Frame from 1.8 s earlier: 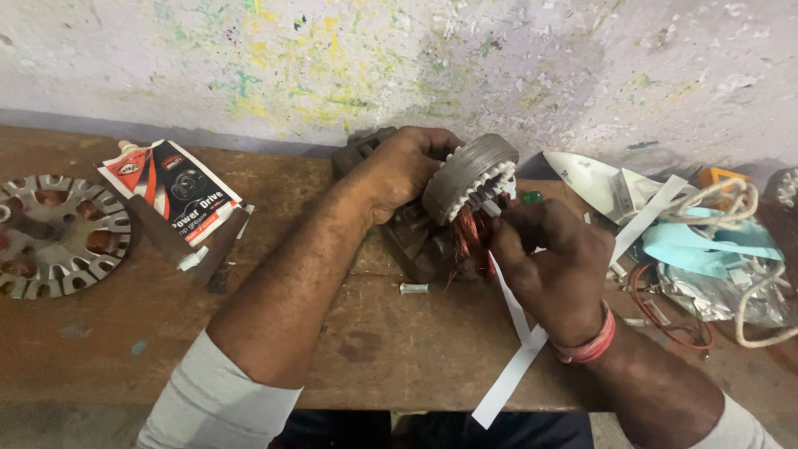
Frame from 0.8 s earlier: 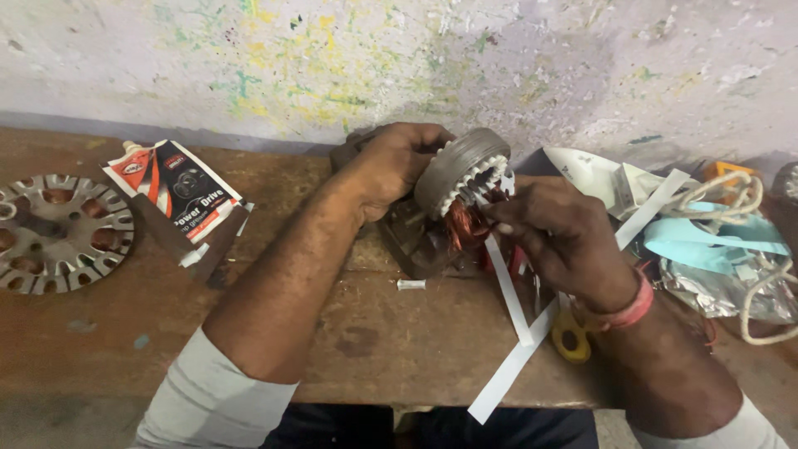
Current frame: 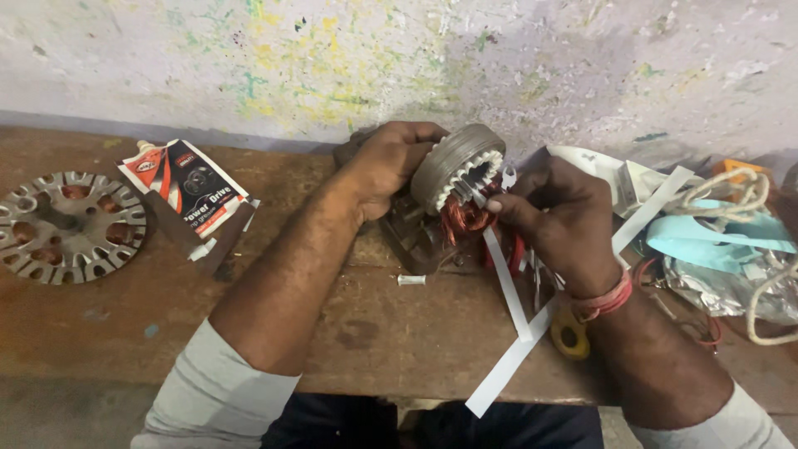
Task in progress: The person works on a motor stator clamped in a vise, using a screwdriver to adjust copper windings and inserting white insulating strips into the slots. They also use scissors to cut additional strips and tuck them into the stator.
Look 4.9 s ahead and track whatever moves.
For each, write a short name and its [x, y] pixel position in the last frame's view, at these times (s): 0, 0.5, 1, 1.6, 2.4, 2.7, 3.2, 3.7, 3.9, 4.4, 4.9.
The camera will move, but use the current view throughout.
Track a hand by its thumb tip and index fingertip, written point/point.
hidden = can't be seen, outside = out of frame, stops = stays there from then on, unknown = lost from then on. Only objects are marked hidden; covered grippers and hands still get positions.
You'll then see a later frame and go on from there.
green-handled screwdriver: hidden hidden hidden hidden hidden [535, 225] [633, 149] [580, 181] [651, 205] [536, 277] [536, 274]
left hand: [446, 154]/[461, 148] [432, 155]/[448, 137] [432, 150]/[442, 141] [431, 146]/[435, 135] [433, 143]/[445, 129] [422, 126]/[445, 126] [390, 90]/[408, 92] [440, 153]/[451, 137] [446, 160]/[458, 136] [434, 157]/[444, 136] [443, 159]/[461, 143]
right hand: [493, 200]/[514, 200] [476, 189]/[500, 195] [481, 200]/[487, 171] [485, 194]/[482, 164] [497, 186]/[488, 161] [546, 207]/[561, 196] [610, 158]/[624, 138] [552, 201]/[548, 196] [607, 189]/[604, 182] [502, 235]/[506, 235] [502, 234]/[507, 231]

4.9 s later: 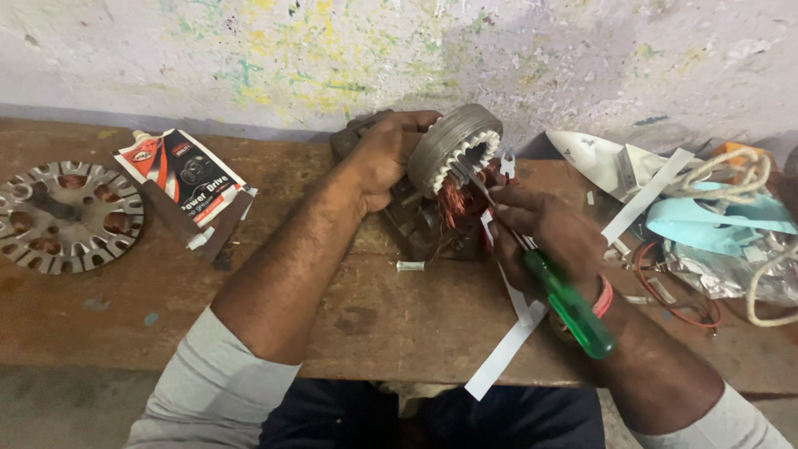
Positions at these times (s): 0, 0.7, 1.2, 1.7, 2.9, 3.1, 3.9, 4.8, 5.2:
green-handled screwdriver: [531, 256] [545, 248] [545, 233] [542, 250] outside [405, 43] [380, 76] [387, 72] [393, 76]
left hand: [439, 143]/[459, 127] [426, 138]/[437, 121] [430, 135]/[445, 122] [418, 135]/[430, 121] [409, 65]/[425, 50] [386, 52]/[420, 33] [402, 86]/[398, 70] [428, 112]/[422, 107] [432, 114]/[425, 113]
right hand: [498, 216]/[503, 213] [502, 214]/[510, 214] [503, 205]/[508, 192] [503, 211]/[515, 216] [491, 19]/outside [402, 57]/[413, 24] [502, 168]/[496, 139] [488, 185]/[488, 147] [487, 184]/[486, 147]

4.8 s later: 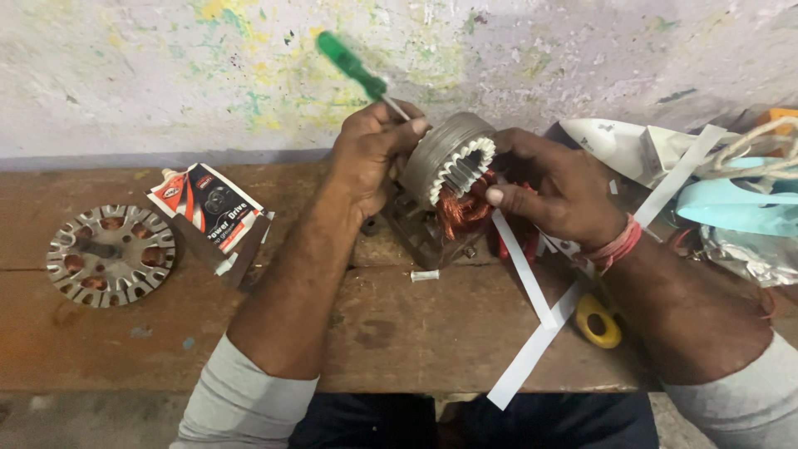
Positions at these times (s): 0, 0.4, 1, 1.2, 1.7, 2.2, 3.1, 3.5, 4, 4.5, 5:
green-handled screwdriver: [379, 92] [386, 95] [384, 93] [383, 92] [380, 91] [379, 95] [379, 86] [299, 77] [320, 149] [322, 213] [311, 180]
left hand: [424, 125]/[419, 121] [429, 127]/[423, 126] [426, 129]/[422, 124] [427, 129]/[420, 124] [427, 126]/[420, 124] [425, 128]/[418, 122] [432, 127]/[427, 121] [377, 89]/[373, 89] [321, 164]/[326, 176] [334, 245]/[315, 226] [419, 137]/[441, 128]
right hand: [490, 195]/[488, 155] [488, 194]/[486, 155] [489, 193]/[486, 156] [488, 194]/[485, 154] [478, 191]/[482, 163] [473, 189]/[476, 167] [468, 183]/[472, 160] [514, 149]/[496, 125] [497, 194]/[480, 148] [486, 183]/[483, 160] [493, 183]/[481, 164]

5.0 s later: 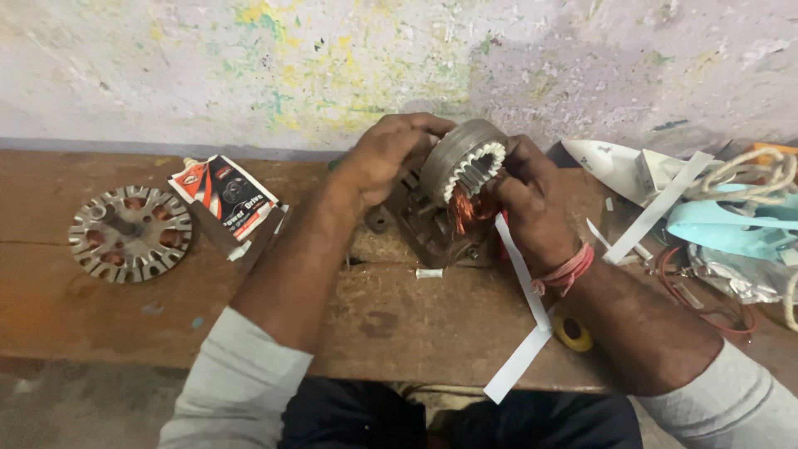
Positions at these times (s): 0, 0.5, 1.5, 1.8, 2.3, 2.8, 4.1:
left hand: [434, 138]/[454, 133] [453, 152]/[469, 136] [458, 159]/[468, 148] [457, 150]/[468, 146] [460, 154]/[469, 150] [444, 115]/[453, 107] [435, 195]/[454, 136]
right hand: [500, 183]/[490, 166] [489, 185]/[481, 158] [488, 180]/[480, 160] [492, 178]/[490, 155] [493, 173]/[492, 160] [523, 155]/[522, 137] [484, 206]/[475, 189]

